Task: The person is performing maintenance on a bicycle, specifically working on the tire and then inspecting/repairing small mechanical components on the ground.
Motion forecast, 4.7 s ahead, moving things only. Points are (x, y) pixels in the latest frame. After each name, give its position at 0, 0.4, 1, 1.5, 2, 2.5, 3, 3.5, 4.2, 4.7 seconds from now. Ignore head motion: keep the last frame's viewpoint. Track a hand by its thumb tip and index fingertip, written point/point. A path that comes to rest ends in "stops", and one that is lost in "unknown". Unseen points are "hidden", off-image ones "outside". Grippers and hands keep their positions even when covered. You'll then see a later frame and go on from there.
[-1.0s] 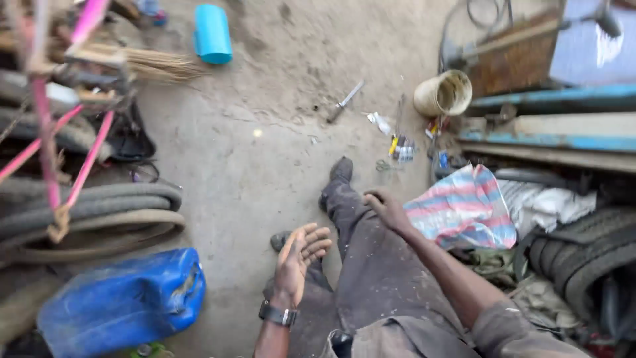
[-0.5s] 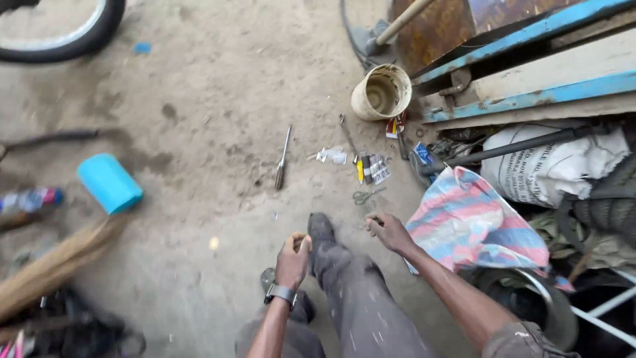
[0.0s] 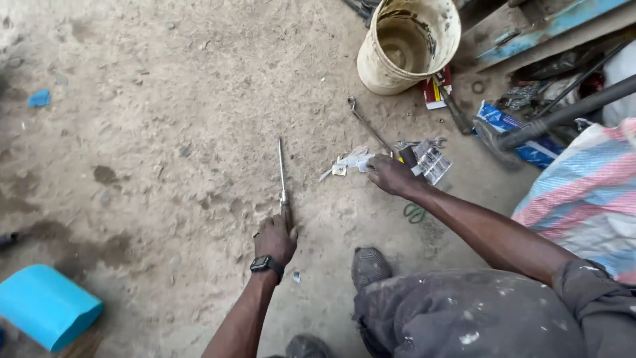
long screwdriver with brown handle: (283, 191) (289, 193) (393, 182) (398, 181) (358, 188) (365, 233) (392, 215) (393, 227) stops
dark sandpaper roll with white band: (408, 159) (408, 159) (408, 159) (408, 159) (429, 176) (443, 199) stops
large foil sheet of tire patches: (431, 162) (431, 162) (431, 162) (431, 162) (431, 162) (426, 154) (449, 145) (365, 196) (332, 198) (343, 207)
small silver-white patch strip: (359, 161) (359, 161) (359, 161) (359, 161) (359, 161) (359, 161) (359, 161) (359, 161) (354, 175) (334, 190)
left hand: (297, 233)/(280, 227) (304, 221)/(291, 224) (389, 213)/(394, 204) (384, 221)/(377, 222) (354, 224)/(349, 221) (352, 259)/(342, 255) (384, 241)/(373, 235) (373, 187)/(366, 193) (325, 198)/(325, 197) (333, 201)/(334, 193)
right hand: (366, 176)/(367, 170) (356, 164)/(353, 155) (386, 225)/(382, 220) (421, 191)/(419, 185) (433, 191)/(441, 181) (438, 164)/(437, 138) (457, 151)/(460, 149) (379, 184)/(377, 175) (367, 179)/(367, 173) (358, 197)/(352, 189)

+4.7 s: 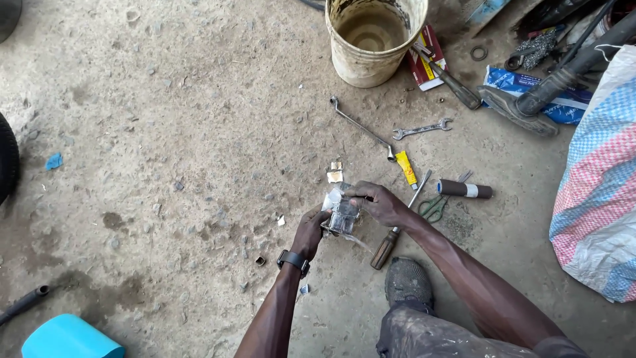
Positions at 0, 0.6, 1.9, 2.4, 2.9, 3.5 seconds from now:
large foil sheet of tire patches: (343, 216) (338, 220) (317, 224) (334, 223) (354, 199) (372, 188)
small silver-white patch strip: (335, 199) (331, 206) (313, 216) hidden hidden hidden
small square white patch: (335, 176) (335, 176) (354, 173) (340, 209) hidden hidden
left hand: (332, 211)/(334, 203) (341, 211)/(339, 205) (317, 220)/(314, 226) (338, 218)/(337, 210) (355, 207)/(355, 208) (374, 199)/(369, 196)
right hand: (352, 202)/(345, 194) (346, 202)/(346, 194) (348, 181)/(350, 170) (353, 217)/(342, 212) (363, 207)/(361, 201) (374, 201)/(377, 195)

